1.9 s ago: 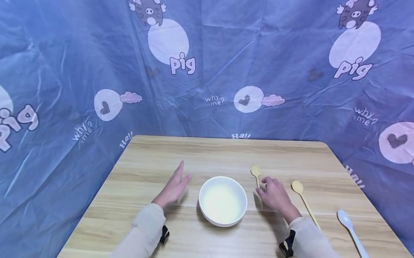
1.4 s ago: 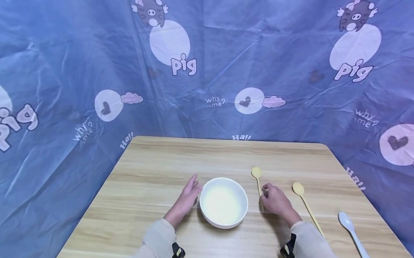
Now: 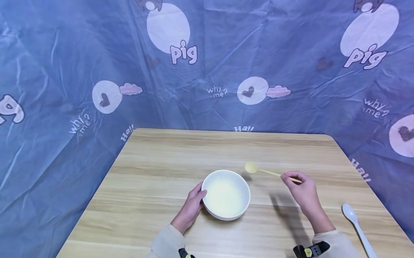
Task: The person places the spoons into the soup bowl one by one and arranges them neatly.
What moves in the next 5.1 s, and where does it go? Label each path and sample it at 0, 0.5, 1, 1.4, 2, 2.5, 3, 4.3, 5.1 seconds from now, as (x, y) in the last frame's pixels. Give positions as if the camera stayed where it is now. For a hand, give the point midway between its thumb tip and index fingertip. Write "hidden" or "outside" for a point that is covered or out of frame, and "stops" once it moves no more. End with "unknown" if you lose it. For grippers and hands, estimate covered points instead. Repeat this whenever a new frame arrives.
yellow long-handled spoon: (270, 173) (253, 189) (241, 192) (234, 193) stops
right hand: (288, 177) (272, 189) (258, 191) (251, 192) (250, 192) (267, 190) (278, 196) (322, 206) (325, 212)

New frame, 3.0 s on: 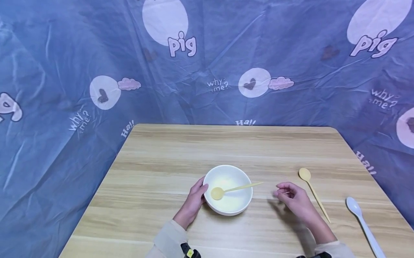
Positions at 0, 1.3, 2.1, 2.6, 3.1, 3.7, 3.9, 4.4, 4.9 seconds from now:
right hand: (281, 191) (325, 201) (328, 206) (328, 206) (328, 206) (329, 206) (331, 204) (333, 197) (333, 195)

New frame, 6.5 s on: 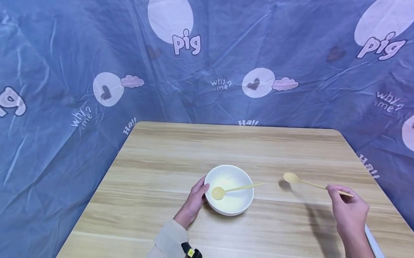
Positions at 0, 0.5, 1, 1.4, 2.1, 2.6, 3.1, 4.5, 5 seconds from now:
yellow long-handled spoon: (314, 185) (310, 180) (294, 183) (286, 184) (268, 190) (257, 193) (247, 198) (238, 198) (238, 197)
right hand: (336, 188) (334, 184) (316, 186) (307, 186) (289, 192) (278, 193) (266, 196) (255, 196) (261, 196)

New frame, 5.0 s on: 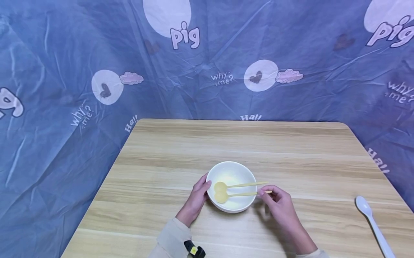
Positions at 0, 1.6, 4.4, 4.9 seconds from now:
right hand: (264, 193) (337, 212) unknown

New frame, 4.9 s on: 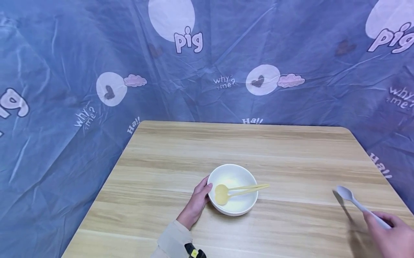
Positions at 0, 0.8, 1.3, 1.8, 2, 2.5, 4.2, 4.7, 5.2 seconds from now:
pale blue plastic spoon: hidden (344, 195) (334, 196) (319, 183) (316, 180) (300, 175) (261, 177) (256, 178) (252, 181)

